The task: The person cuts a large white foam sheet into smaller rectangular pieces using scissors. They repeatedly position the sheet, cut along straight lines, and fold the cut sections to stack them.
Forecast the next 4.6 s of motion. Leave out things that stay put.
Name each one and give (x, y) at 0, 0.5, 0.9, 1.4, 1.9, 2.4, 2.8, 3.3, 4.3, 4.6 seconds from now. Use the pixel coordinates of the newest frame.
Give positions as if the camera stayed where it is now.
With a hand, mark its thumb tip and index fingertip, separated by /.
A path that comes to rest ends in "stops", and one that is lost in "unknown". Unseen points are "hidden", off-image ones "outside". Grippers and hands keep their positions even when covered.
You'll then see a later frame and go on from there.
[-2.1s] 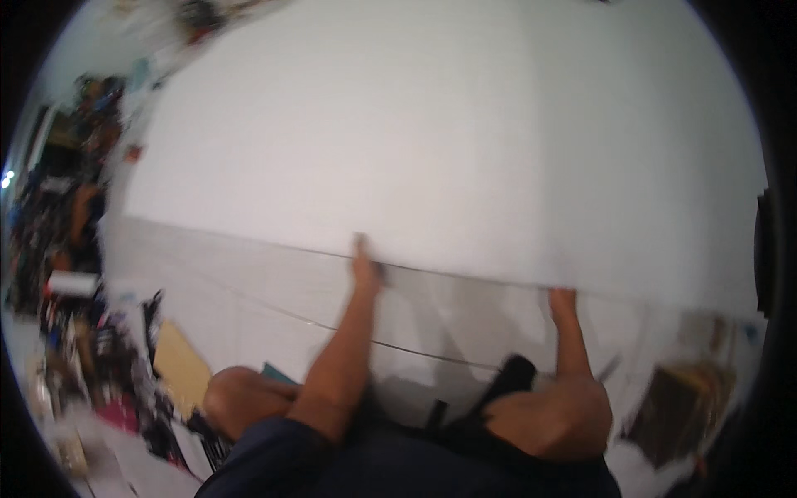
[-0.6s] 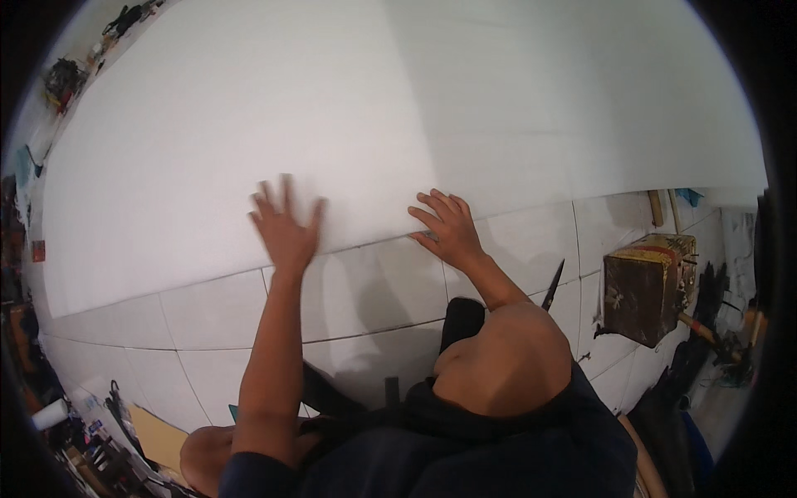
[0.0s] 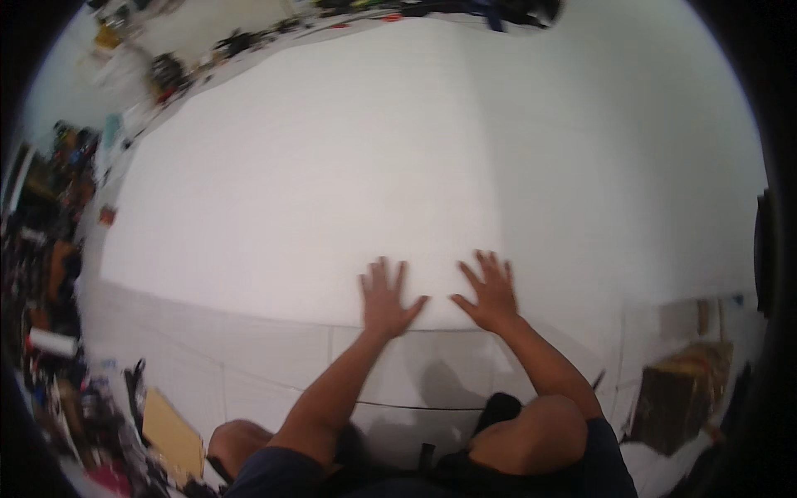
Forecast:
large black scissors: (598, 380) (598, 380) (598, 380) (584, 405) (594, 405) (569, 387) (575, 368) (533, 356) (516, 316) (513, 293)
left hand: (424, 298)/(400, 262) (460, 327)/(455, 285) (459, 331)/(463, 296) (457, 330)/(466, 296) (466, 333)/(479, 299) (424, 282)/(410, 255) (475, 339)/(479, 306) (474, 335)/(479, 308) (470, 333)/(473, 315) (469, 335)/(470, 317)
right hand: (453, 298)/(463, 264) (509, 300)/(515, 278) (573, 408)/(580, 409) (545, 442)/(565, 432) (537, 444)/(547, 440) (518, 427)/(529, 423) (494, 458)/(493, 454) (484, 388)/(489, 396) (484, 342)/(486, 358) (488, 306)/(489, 332)

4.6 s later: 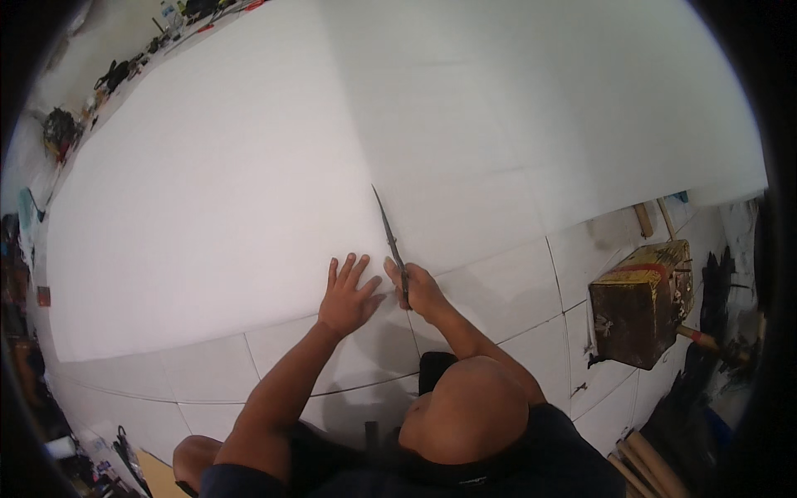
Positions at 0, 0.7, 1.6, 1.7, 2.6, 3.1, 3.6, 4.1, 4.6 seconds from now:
large black scissors: (394, 247) (383, 195) (353, 110) (353, 107) (359, 106) (348, 83) (344, 62) (339, 23) (327, 2)
left hand: (382, 298)/(378, 280) (383, 301)/(379, 281) (380, 318)/(380, 293) (380, 320)/(379, 290) (335, 166)/(307, 148) (337, 186)/(307, 167) (308, 63)/(290, 55) (318, 75)/(300, 63) (315, 80)/(296, 73)
right hand: (390, 265)/(402, 290) (371, 216)/(390, 237) (344, 120)/(363, 144) (340, 118)/(359, 139) (351, 110)/(362, 133) (339, 91)/(352, 112) (334, 67)/(348, 88) (329, 27)/(341, 39) outside/(327, 10)

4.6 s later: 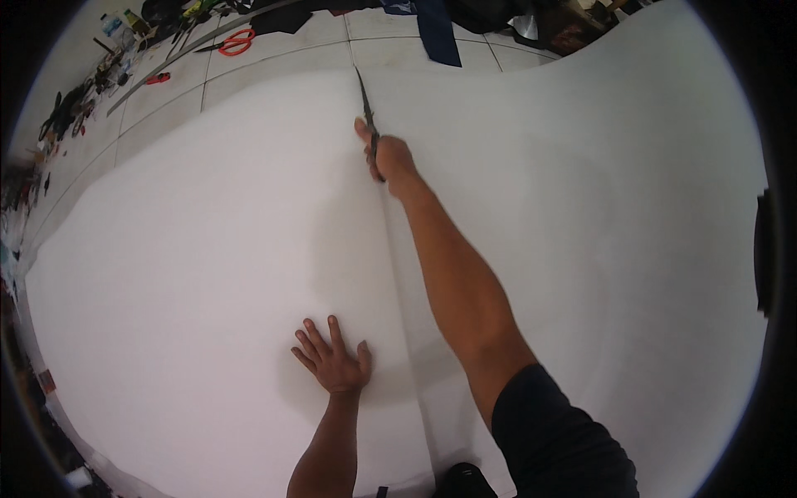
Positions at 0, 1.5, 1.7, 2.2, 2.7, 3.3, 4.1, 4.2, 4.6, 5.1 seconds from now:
large black scissors: (371, 124) (503, 493) outside hidden hidden hidden outside outside outside hidden
long white foam sheet: (573, 249) (573, 249) (573, 249) (573, 249) (573, 249) (573, 249) (661, 239) (681, 241) (667, 268) (660, 379)
rectangular white foam piece: hidden (234, 468) (255, 473) (303, 481) (348, 467) (253, 463) (233, 227) stops
left hand: (358, 344)/(328, 319) (306, 497)/(302, 486) outside/(307, 488) (325, 489)/(333, 480) (334, 493)/(345, 485) (337, 493)/(345, 485) outside outside outside outside
right hand: (354, 125)/(371, 154) (484, 486)/(494, 478) (498, 464)/(503, 456) (417, 457)/(426, 439) (425, 461)/(441, 439) (430, 450)/(436, 431) (591, 416)/(588, 404) (635, 431)/(632, 416) unknown

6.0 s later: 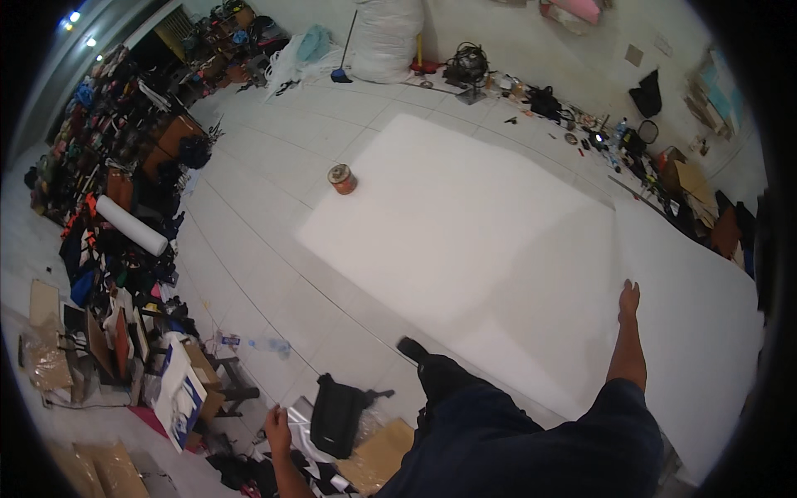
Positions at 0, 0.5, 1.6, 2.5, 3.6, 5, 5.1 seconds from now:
long white foam sheet: (685, 324) (566, 225) (408, 131) (384, 170) (381, 187) (357, 187) (355, 193)
round worn orange spool: (341, 179) (341, 179) (341, 179) hidden (338, 176) (325, 171) (325, 171)
left hand: (284, 411)/(280, 407) (266, 389)/(267, 393) (256, 135)/(257, 138) (348, 133)/(349, 142) (369, 168)/(377, 165) stops
right hand: (627, 278)/(633, 281) (503, 202)/(520, 206) (326, 155)/(334, 156) (294, 188)/(297, 186) (340, 173)/(340, 182) (322, 205)/(318, 215) (304, 231)/(297, 239)

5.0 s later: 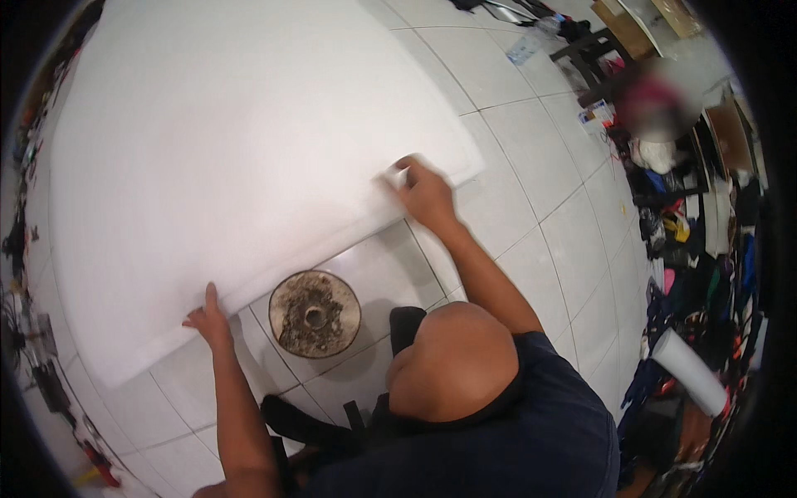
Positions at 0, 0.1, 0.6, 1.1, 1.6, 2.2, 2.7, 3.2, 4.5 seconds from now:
long white foam sheet: (243, 156) (258, 138) (264, 131) (265, 131) (266, 140) (256, 169) (255, 169) (250, 175) (167, 83)
round worn orange spool: (314, 314) (314, 314) (314, 314) (314, 314) (314, 314) (314, 314) (314, 314) (314, 314) (258, 220)
left hand: (213, 283)/(201, 305) (220, 279)/(206, 301) (158, 312)/(164, 301) (219, 300)/(172, 272) (238, 312)/(225, 274) (248, 309)/(228, 276) (250, 310)/(230, 275) (253, 307)/(233, 275) (256, 305)/(241, 271)
right hand: (379, 185)/(400, 173) (451, 160)/(474, 151) (464, 158)/(474, 167) (467, 161)/(472, 156) (474, 158)/(477, 153) (464, 159)/(476, 166) (463, 151)/(472, 156) (464, 153)/(479, 149) (259, 230)/(267, 212)

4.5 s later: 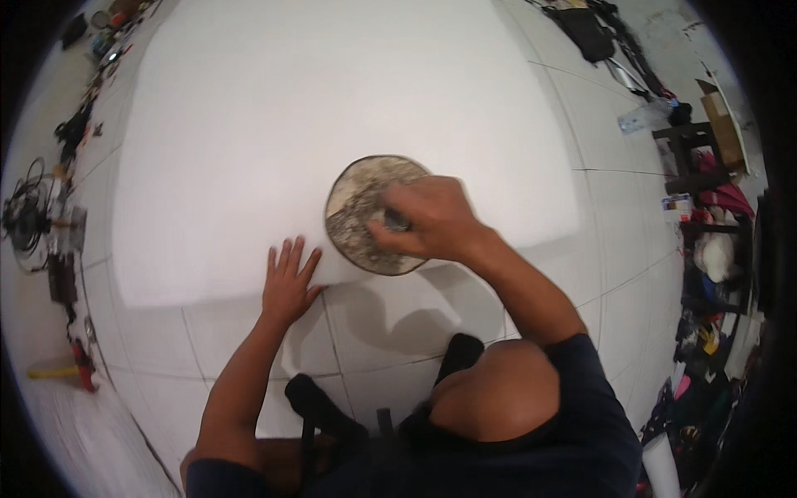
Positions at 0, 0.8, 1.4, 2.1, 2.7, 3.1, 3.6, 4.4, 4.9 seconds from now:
long white foam sheet: (336, 112) (336, 112) (336, 112) (336, 112) (336, 112) (336, 112) (336, 112) outside outside
round worn orange spool: (382, 215) (372, 189) stops
left hand: (322, 286)/(318, 248) (292, 497)/(274, 465) (613, 348)/(542, 358) unknown
right hand: (376, 224)/(393, 210) (653, 444)/(656, 424) (739, 290)/(734, 296) (710, 190)/(713, 204) outside outside outside unknown

